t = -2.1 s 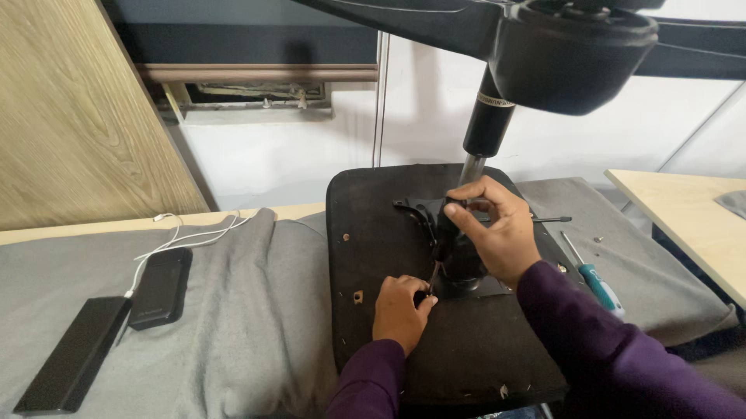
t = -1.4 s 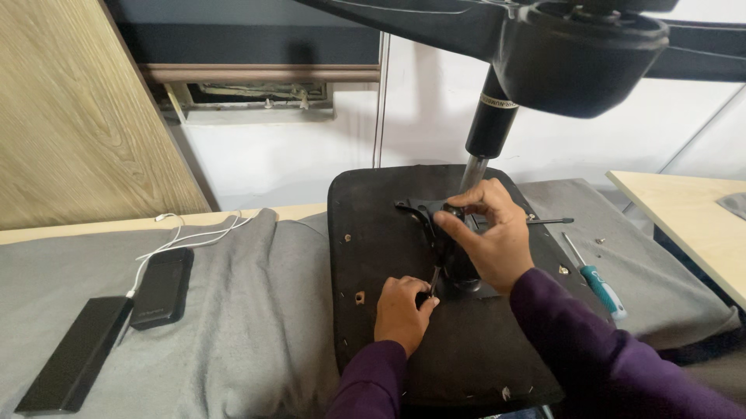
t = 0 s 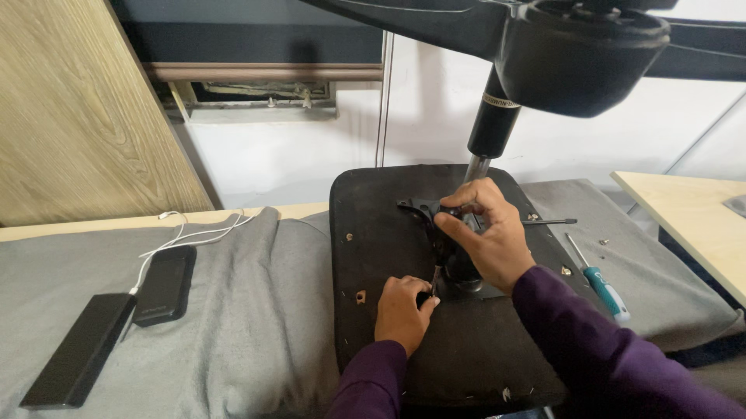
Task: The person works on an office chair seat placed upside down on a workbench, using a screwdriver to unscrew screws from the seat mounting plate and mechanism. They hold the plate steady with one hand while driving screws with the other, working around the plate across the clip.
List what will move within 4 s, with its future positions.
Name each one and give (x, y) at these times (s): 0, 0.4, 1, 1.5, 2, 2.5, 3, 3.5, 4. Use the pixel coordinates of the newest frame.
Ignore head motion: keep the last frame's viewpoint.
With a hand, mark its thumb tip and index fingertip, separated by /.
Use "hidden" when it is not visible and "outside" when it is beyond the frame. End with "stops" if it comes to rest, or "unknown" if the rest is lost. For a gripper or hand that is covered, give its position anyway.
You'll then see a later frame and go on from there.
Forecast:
right hand: (439, 219)/(447, 209) (440, 219)/(452, 211) (448, 211)/(462, 206) (446, 212)/(450, 204) (454, 210)/(451, 207) (456, 213)/(451, 204) (444, 222)/(453, 209) (449, 218)/(462, 209) (450, 213)/(456, 210)

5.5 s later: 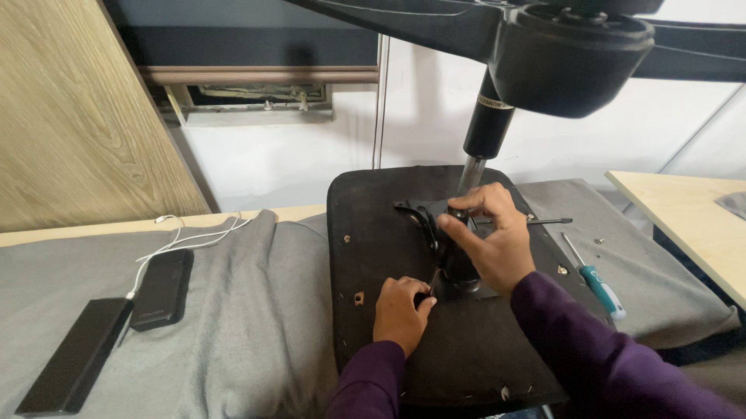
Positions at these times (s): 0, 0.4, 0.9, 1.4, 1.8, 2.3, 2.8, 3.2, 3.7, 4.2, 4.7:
right hand: (442, 221)/(452, 210) (453, 212)/(457, 207) (452, 217)/(448, 209) (445, 225)/(444, 216) (447, 219)/(456, 210) (453, 216)/(452, 206) (460, 213)/(457, 208) (448, 226)/(459, 213) (455, 217)/(460, 211) (447, 227)/(448, 209) (444, 254)/(441, 210)

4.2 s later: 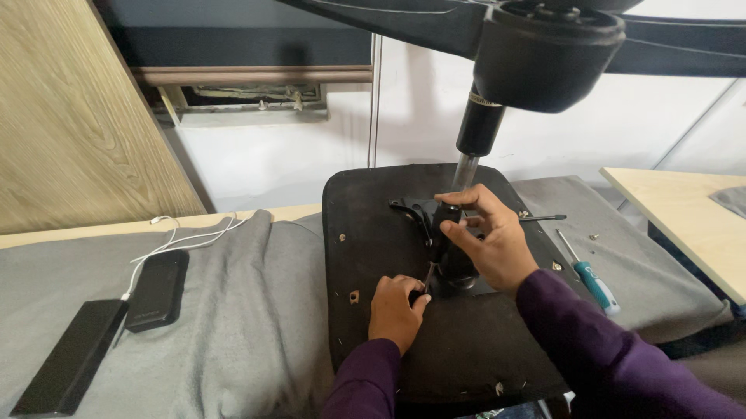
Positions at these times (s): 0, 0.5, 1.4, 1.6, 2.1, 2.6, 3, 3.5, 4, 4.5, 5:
black-handled screwdriver: (439, 243) (442, 244) (583, 245) (564, 255) (523, 272) (515, 270) (516, 267) (518, 263) stops
right hand: (443, 225)/(444, 207) (440, 252)/(437, 208) (601, 243)/(641, 241) (571, 256)/(609, 251) (524, 291)/(544, 281) (504, 278)/(508, 259) (487, 281)/(492, 262) (494, 283)/(502, 266) (501, 283)/(499, 266) (506, 282)/(499, 270) (506, 277)/(506, 263)

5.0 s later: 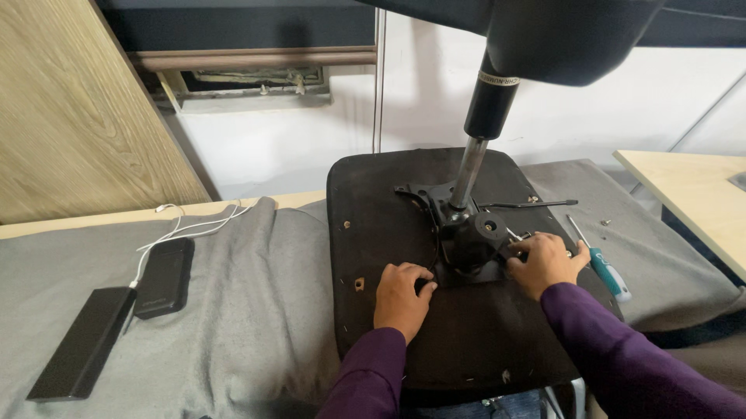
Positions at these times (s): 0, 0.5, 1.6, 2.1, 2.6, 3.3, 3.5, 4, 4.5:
black-handled screwdriver: (525, 243) (525, 243) (525, 243) (536, 252) (536, 247) (514, 169) (444, 198) (386, 237) (382, 233)
small silver screw: hidden (523, 201) (410, 252) (355, 269) (360, 277) stops
left hand: (433, 285)/(430, 277) (436, 286)/(429, 278) (411, 257)/(407, 252) (352, 268)/(350, 262) (360, 278)/(359, 271) (364, 282)/(357, 274) (363, 280)/(357, 277) stops
right hand: (511, 261)/(512, 248) (532, 211)/(536, 208) (461, 240)/(464, 236) (528, 265)/(543, 248) (537, 266)/(549, 248) (523, 168)/(550, 135) (457, 198)/(471, 160) (392, 238)/(396, 200) (387, 235)/(389, 194)

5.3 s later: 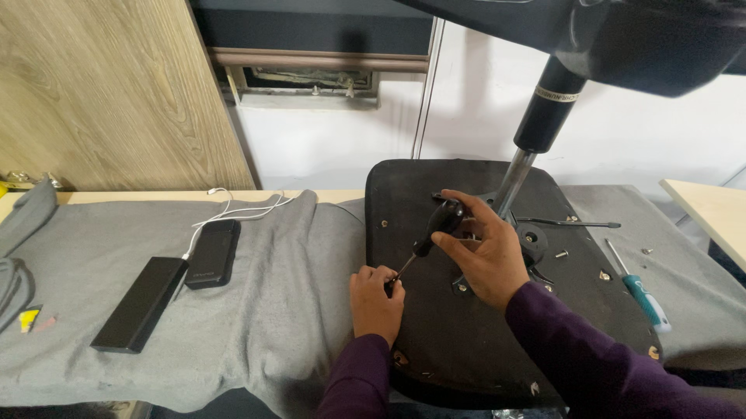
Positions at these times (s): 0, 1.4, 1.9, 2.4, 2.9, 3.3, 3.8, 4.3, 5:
right hand: (437, 238)/(442, 196) (436, 207)/(437, 183) (444, 197)/(437, 180) (445, 202)/(445, 192) (427, 211)/(434, 200) (438, 200)/(432, 188) (438, 205)/(436, 192) (431, 206)/(435, 194) (419, 214)/(425, 197)

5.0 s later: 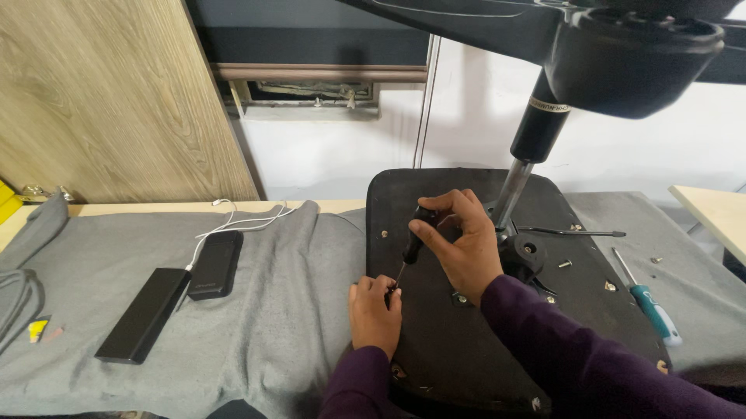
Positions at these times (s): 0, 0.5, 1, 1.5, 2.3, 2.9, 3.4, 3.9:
right hand: (415, 225)/(421, 208) (423, 220)/(425, 200) (431, 216)/(426, 194) (421, 221)/(430, 201) (426, 215)/(428, 198) (424, 215)/(430, 201) (427, 212)/(440, 203) (421, 221)/(424, 206)

